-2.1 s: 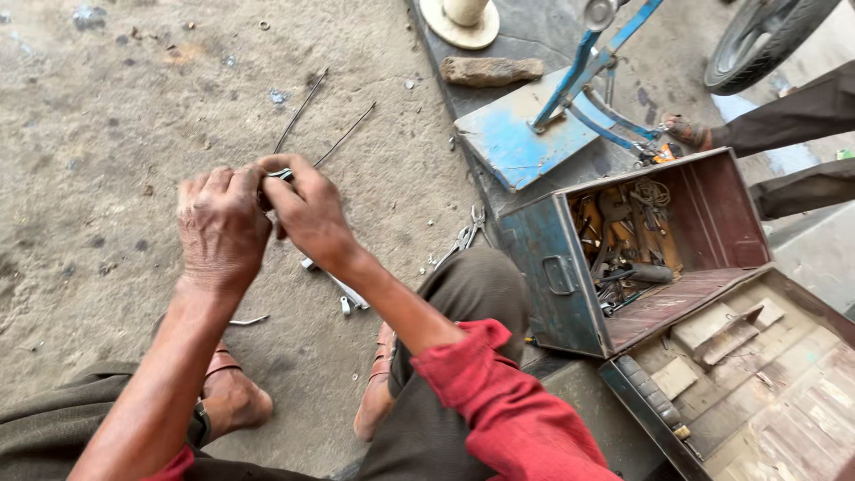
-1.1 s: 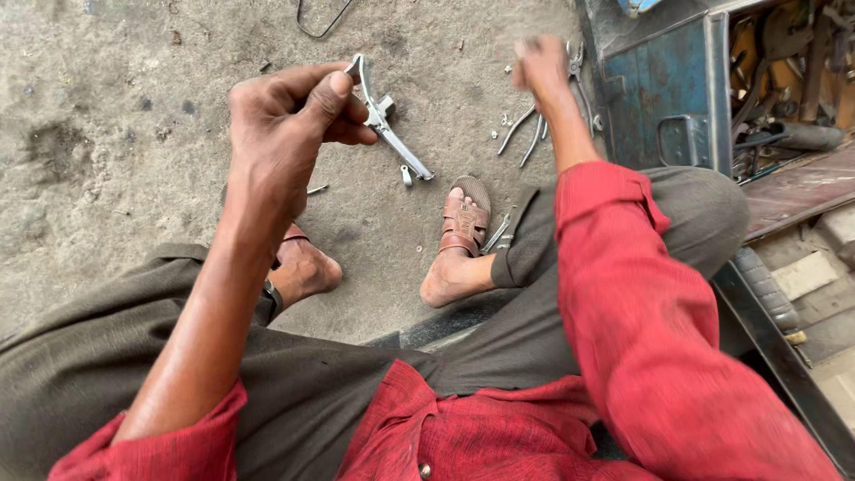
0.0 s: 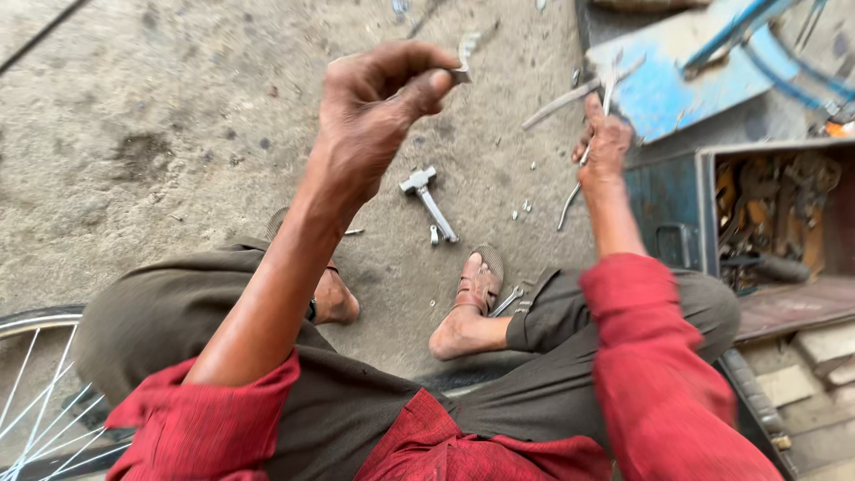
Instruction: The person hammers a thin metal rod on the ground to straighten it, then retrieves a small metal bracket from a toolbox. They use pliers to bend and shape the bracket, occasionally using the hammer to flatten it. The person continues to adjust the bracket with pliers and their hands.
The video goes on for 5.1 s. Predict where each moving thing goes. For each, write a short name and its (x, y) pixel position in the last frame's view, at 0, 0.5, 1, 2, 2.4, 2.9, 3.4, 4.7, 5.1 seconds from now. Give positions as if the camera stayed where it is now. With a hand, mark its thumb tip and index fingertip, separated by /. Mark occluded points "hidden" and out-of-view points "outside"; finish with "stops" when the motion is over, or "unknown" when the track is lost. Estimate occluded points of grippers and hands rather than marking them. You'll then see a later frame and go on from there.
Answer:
perforated metal strip bracket: (465, 57) (403, 52) (382, 69) (403, 90) (405, 94) (412, 90) (429, 95) (477, 153) (497, 177)
large steel combination pliers: (601, 83) (509, 285) (184, 381) (242, 339) (242, 345) (219, 371) hidden hidden hidden
left hand: (446, 80)/(452, 65) (379, 65)/(391, 52) (364, 75)/(369, 72) (381, 97)/(381, 103) (377, 94)/(382, 98) (390, 101)/(392, 91) (407, 115)/(410, 104) (387, 148)/(425, 140) (401, 167)/(431, 164)
right hand: (593, 104)/(592, 127) (587, 147)/(565, 158) (427, 213)/(407, 173) (430, 224)/(418, 209) (427, 219)/(416, 209) (427, 216)/(413, 171) (426, 201)/(427, 184) (452, 202)/(461, 144) (446, 184)/(454, 177)

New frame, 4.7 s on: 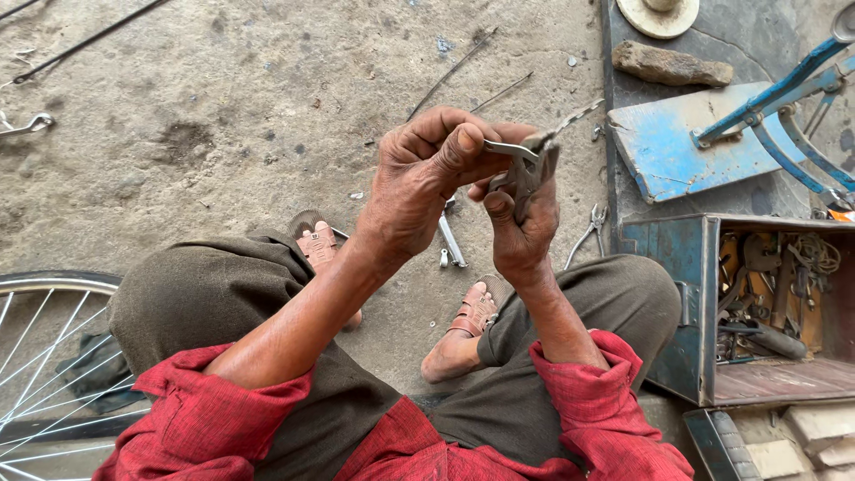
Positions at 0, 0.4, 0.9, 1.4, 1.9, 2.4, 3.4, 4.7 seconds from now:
perforated metal strip bracket: (537, 150) (559, 163) (545, 144) (561, 165) (570, 159) (548, 181) (540, 261) (540, 170)
large steel combination pliers: (528, 174) (536, 185) (529, 167) (536, 187) (536, 184) (525, 201) (505, 261) (498, 215)
left hand: (463, 134)/(491, 136) (482, 143)/(501, 149) (470, 134)/(490, 130) (487, 149)/(506, 149) (482, 148)/(524, 142) (481, 132)/(503, 145) (476, 223)/(555, 140) (479, 208)/(493, 86)
right hand: (497, 201)/(509, 154) (487, 191)/(495, 186) (489, 188)/(507, 155) (491, 189)/(491, 168) (495, 184)/(497, 166) (472, 200)/(478, 170) (448, 303)/(459, 290) (489, 227)/(484, 228)

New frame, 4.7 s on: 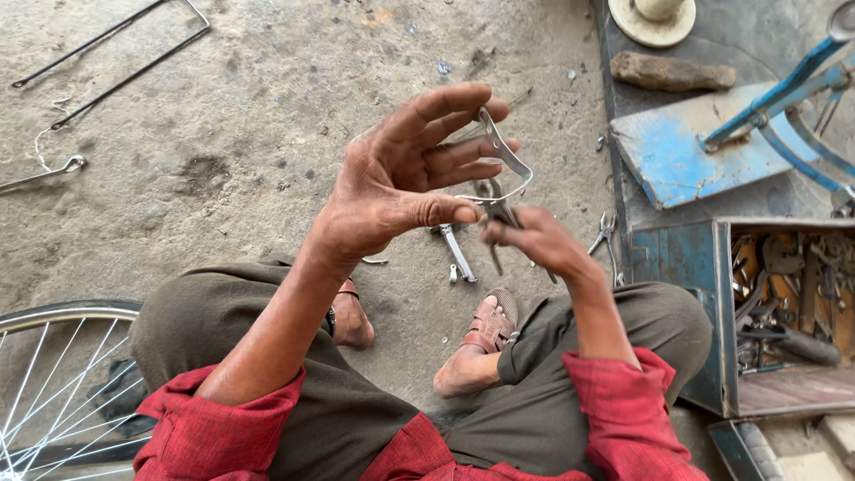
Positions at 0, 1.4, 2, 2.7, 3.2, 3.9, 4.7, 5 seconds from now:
perforated metal strip bracket: (521, 174) (518, 165) (508, 162) (507, 176) (506, 181) (498, 188) (492, 183) (491, 180)
large steel combination pliers: (501, 218) (468, 224) stops
left hand: (465, 214)/(471, 96) (493, 181)/(496, 133) (497, 171)/(494, 123) (491, 184)/(490, 154) (491, 186)/(488, 162) (478, 188)/(485, 170) (466, 185)/(471, 171) (472, 182)/(474, 169)
right hand: (491, 230)/(487, 232) (509, 169)/(527, 166) (506, 166)/(522, 167) (510, 186)/(519, 172) (500, 187)/(510, 181) (488, 194)/(505, 188) (485, 197)/(489, 176) (492, 190)/(491, 165)

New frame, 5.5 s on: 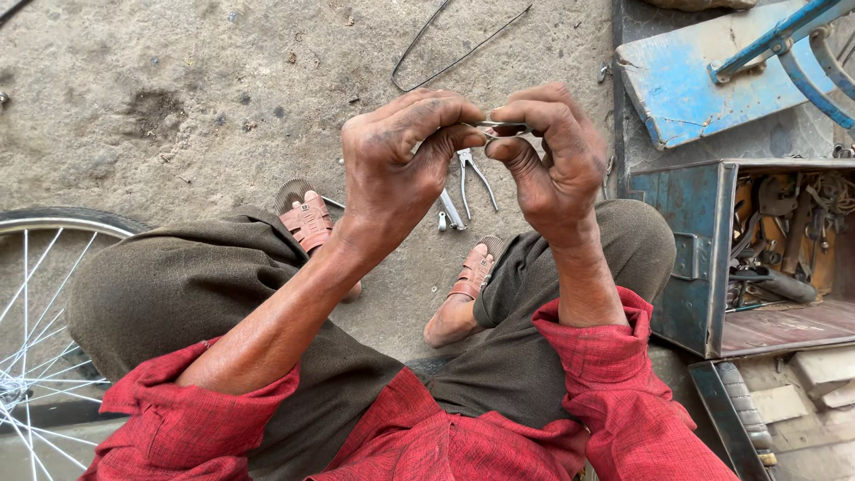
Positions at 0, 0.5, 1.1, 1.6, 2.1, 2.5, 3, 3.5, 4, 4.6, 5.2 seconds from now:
perforated metal strip bracket: (500, 128) (492, 145) (363, 126) (375, 177) (382, 174) (384, 177) (383, 176) (371, 115) (449, 34) (530, 120) (427, 137)
small silver hammer: (449, 204) (449, 204) (449, 204) (417, 143) (363, 128) (378, 140) (388, 147) (405, 175) (412, 185) stops
left hand: (475, 126)/(479, 112) (483, 139)/(485, 122) (355, 125)/(358, 126) (367, 180)/(369, 183) (371, 179)/(373, 183) (373, 181)/(377, 186) (375, 182)/(378, 188) (355, 120)/(360, 121) (405, 13)/(421, 10) (480, 141)/(498, 85) (451, 161)/(444, 105)
right hand: (481, 146)/(500, 115) (474, 146)/(501, 129) (435, 151)/(442, 145) (437, 184)/(445, 162) (387, 153)/(395, 145) (396, 161)/(400, 150) (396, 168)/(402, 159) (420, 175)/(418, 157) (468, 37)/(469, 3) (569, 108)/(586, 84) (477, 139)/(472, 120)

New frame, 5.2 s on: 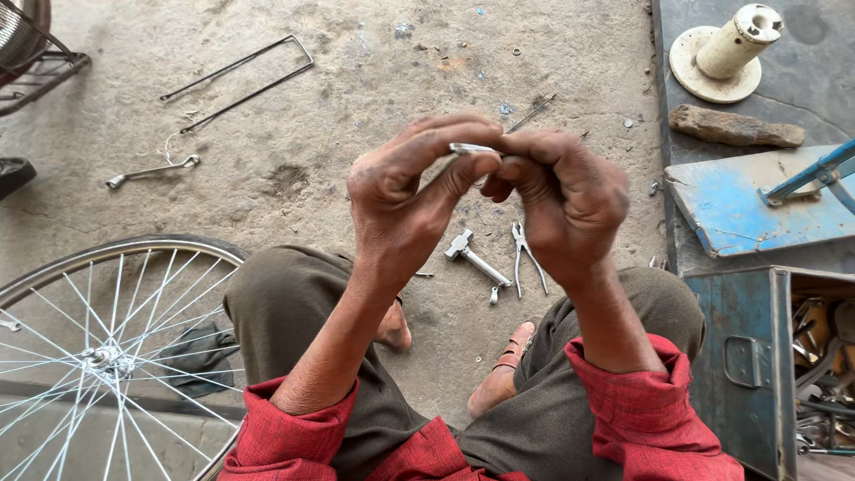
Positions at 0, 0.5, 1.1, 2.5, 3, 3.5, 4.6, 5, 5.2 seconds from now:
perforated metal strip bracket: (474, 150) (489, 147) (490, 153) hidden (568, 251) (562, 237) (538, 238) (545, 220) (543, 218)
left hand: (489, 165)/(486, 127) (461, 144)/(475, 114) (471, 152)/(482, 146) (552, 228)/(558, 242) (566, 229)/(570, 233) (562, 213)/(564, 213) (539, 210)/(544, 215) (542, 235)/(537, 196) (538, 232)/(537, 191)
right hand: (506, 154)/(504, 142) (522, 165)/(519, 148) (494, 157)/(490, 134) (550, 243)/(557, 244) (558, 250)/(571, 255) (548, 245)/(560, 234) (538, 250)/(538, 235) (549, 230)/(563, 209) (548, 231)/(556, 216)

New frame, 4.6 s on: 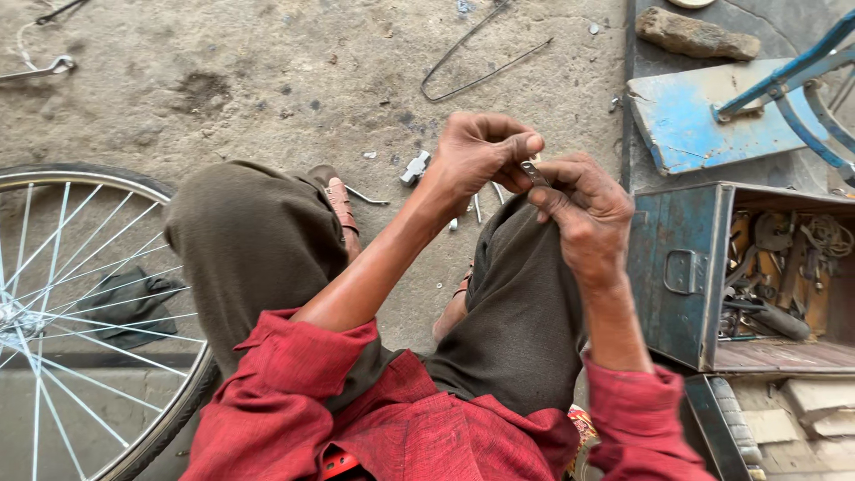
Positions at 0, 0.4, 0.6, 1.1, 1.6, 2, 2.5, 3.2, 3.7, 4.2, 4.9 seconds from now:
perforated metal strip bracket: (532, 172) (543, 150) (539, 148) (534, 149) (529, 154) (523, 156) (521, 153) (498, 132) (434, 57) (417, 11) outside
large steel combination pliers: (484, 202) (484, 202) (484, 202) (484, 202) (484, 202) (484, 202) (484, 202) (484, 202) (484, 202) (456, 131) hidden
left hand: (535, 137)/(538, 142) (538, 169)/(534, 119) (532, 164)/(534, 113) (527, 168)/(526, 122) (525, 166)/(519, 141) (524, 161)/(514, 152) (519, 154)/(511, 144) (466, 118)/(476, 103) (398, 70)/(402, 46) (390, 32)/(385, 1) outside
right hand: (533, 187)/(536, 170) (548, 163)/(566, 138) (544, 164)/(554, 145) (543, 160)/(547, 159) (544, 160)/(549, 165) (539, 161)/(549, 167) (534, 159)/(542, 165) (554, 131)/(531, 137) (485, 210)/(496, 193) (482, 166)/(479, 165) (464, 161)/(429, 143)

